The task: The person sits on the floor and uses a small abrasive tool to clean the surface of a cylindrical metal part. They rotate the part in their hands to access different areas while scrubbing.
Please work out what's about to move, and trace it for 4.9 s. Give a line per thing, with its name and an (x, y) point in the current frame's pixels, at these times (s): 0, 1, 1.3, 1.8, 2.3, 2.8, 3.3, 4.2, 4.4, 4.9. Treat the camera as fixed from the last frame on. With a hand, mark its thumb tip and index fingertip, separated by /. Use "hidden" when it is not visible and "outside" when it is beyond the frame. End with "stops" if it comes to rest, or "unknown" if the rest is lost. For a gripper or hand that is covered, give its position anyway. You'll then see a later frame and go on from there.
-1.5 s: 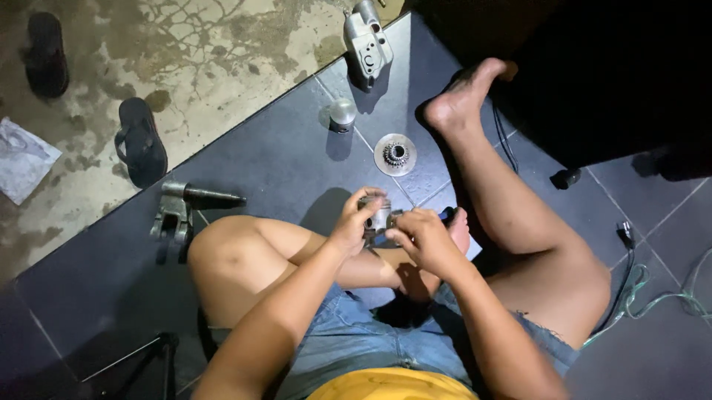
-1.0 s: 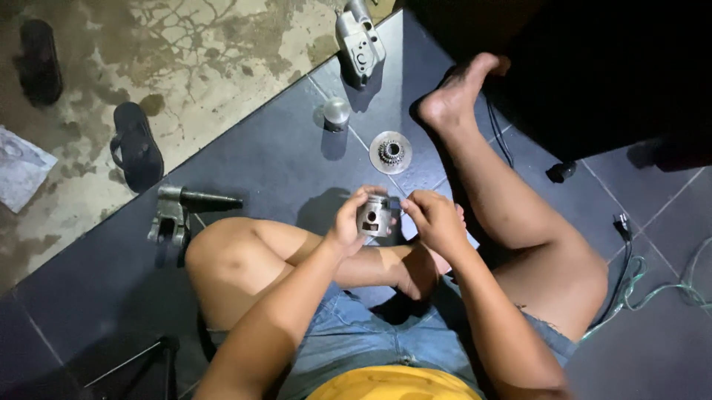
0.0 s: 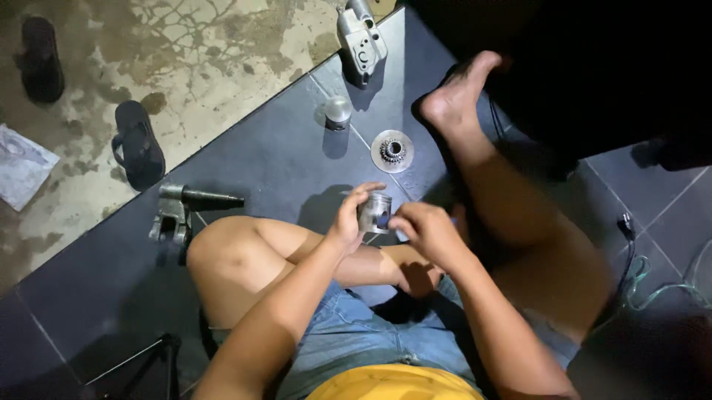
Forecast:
small blue abrasive brush: (388, 221) (383, 222) (384, 218) (382, 233) (390, 207) (390, 222) (387, 230) (387, 224) (394, 207) (390, 224)
left hand: (364, 194)/(382, 186) (366, 198)/(380, 177) (363, 194)/(380, 177) (363, 197)/(383, 179) (370, 200)/(384, 184) (363, 192)/(382, 181) (363, 193)/(378, 172) (368, 200)/(382, 177) (362, 199)/(383, 180) (373, 202)/(385, 188)

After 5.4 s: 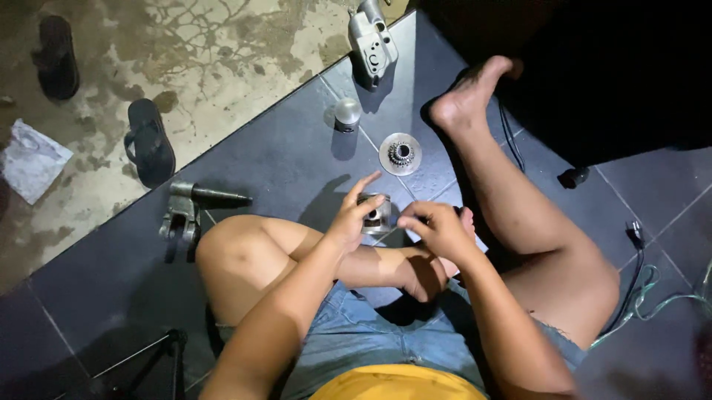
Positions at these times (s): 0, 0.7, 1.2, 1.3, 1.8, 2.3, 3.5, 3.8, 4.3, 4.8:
silver piston with side ports: (375, 214) (377, 223) (377, 220) (376, 220) (372, 219) (370, 219) (362, 223) stops
small blue abrasive brush: (395, 221) (390, 234) (393, 217) (387, 229) (391, 212) (387, 209) (380, 223) (375, 225) (375, 216) (376, 219)
left hand: (381, 198)/(380, 174) (381, 201)/(390, 183) (372, 194)/(387, 184) (370, 194)/(383, 182) (370, 196)/(380, 184) (367, 203)/(378, 188) (362, 207)/(367, 201) (364, 209)/(367, 198) (361, 204)/(372, 199) (363, 205)/(374, 198)
right hand: (402, 223)/(405, 219) (398, 231)/(400, 229) (397, 218)/(401, 217) (395, 229)/(397, 226) (391, 217)/(398, 217) (393, 220)/(394, 220) (382, 225)/(387, 223) stops

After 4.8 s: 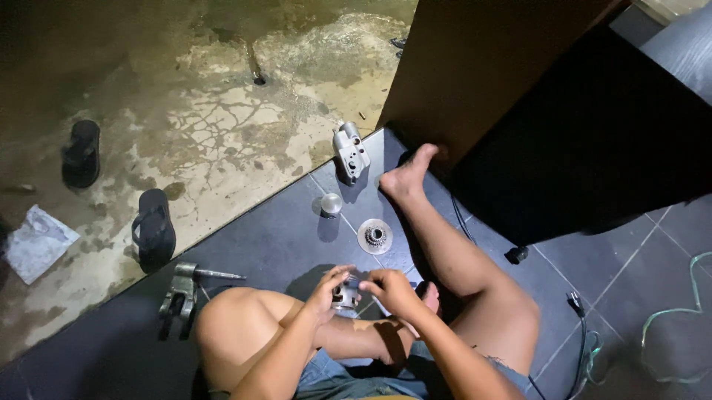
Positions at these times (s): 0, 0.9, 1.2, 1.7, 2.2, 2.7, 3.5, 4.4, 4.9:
small blue abrasive brush: (357, 284) (356, 292) (353, 295) (353, 278) (352, 279) (350, 275) (348, 279) (348, 277) (347, 274)
left hand: (346, 274)/(356, 268) (344, 270)/(354, 266) (341, 268)/(355, 267) (340, 268)/(354, 268) (341, 266)/(356, 266) (336, 265)/(353, 262) stops
right hand: (359, 291)/(363, 288) (360, 291)/(366, 289) (358, 292)/(364, 290) (356, 281)/(363, 282) (355, 281)/(362, 280) (353, 280)/(361, 279) (352, 281)/(358, 273) (352, 277)/(357, 270) (353, 273)/(357, 268)

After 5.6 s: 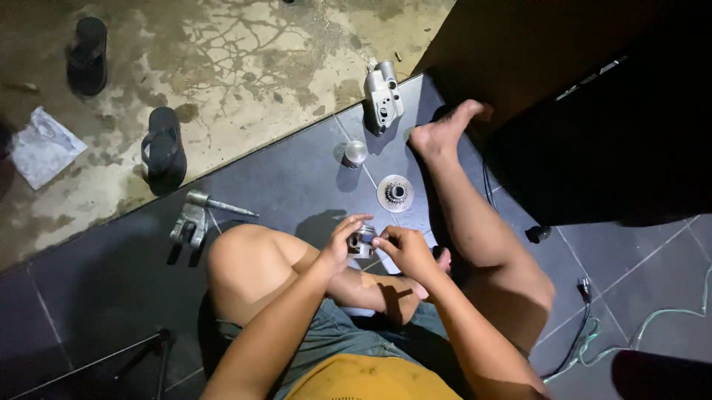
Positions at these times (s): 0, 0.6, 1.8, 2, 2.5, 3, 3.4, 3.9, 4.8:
small blue abrasive brush: (372, 240) (364, 250) (368, 256) (370, 251) (363, 258) (361, 263) (373, 237) (370, 234) (364, 259)
right hand: (375, 242)/(381, 241) (371, 247)/(377, 242) (374, 248)/(380, 246) (374, 244)/(379, 244) (370, 251)/(376, 249) (368, 260)/(375, 254) (374, 243)/(383, 242) (374, 242)/(380, 245) (368, 259)/(377, 253)

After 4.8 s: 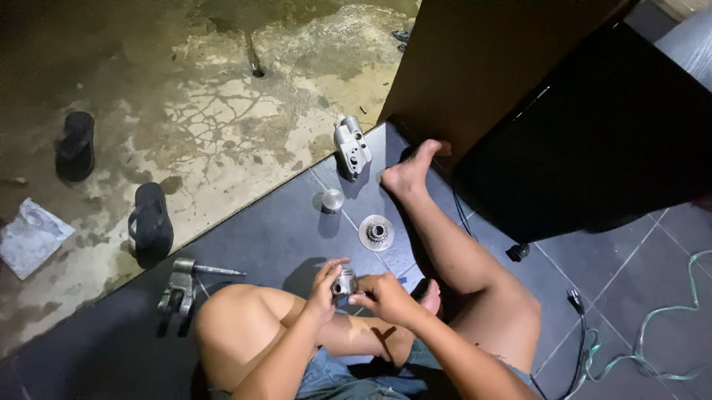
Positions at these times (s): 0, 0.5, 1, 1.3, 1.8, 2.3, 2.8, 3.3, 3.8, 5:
small blue abrasive brush: (347, 300) (344, 302) (347, 290) (348, 294) (343, 297) (349, 294) (352, 301) (354, 287) (352, 284) (351, 292)

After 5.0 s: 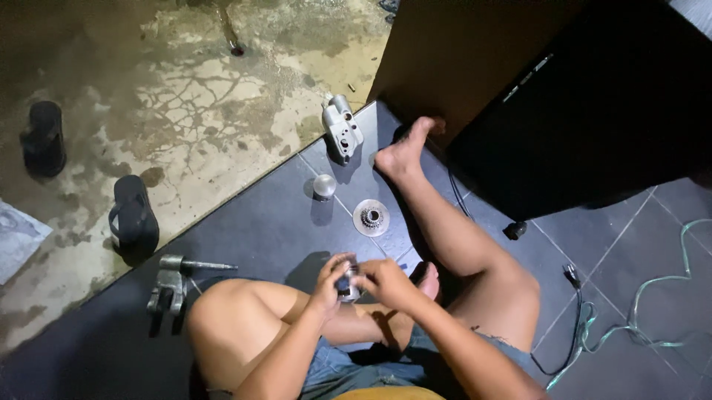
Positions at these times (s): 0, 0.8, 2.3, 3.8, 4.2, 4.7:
silver piston with side ports: (348, 281) (348, 279) (345, 280) (344, 276) (339, 271) (315, 269)
small blue abrasive brush: (349, 282) (354, 272) (347, 295) (350, 276) (348, 272) (342, 229)
left hand: (345, 262)/(352, 255) (343, 263)/(350, 254) (344, 262)/(351, 254) (338, 258)/(346, 252) (345, 264)/(343, 254) (287, 251)/(296, 239)
right hand: (352, 281)/(359, 276) (357, 275)/(367, 276) (348, 302)/(359, 291) (353, 276)/(368, 277) (352, 274)/(363, 267) (365, 292)/(391, 263)

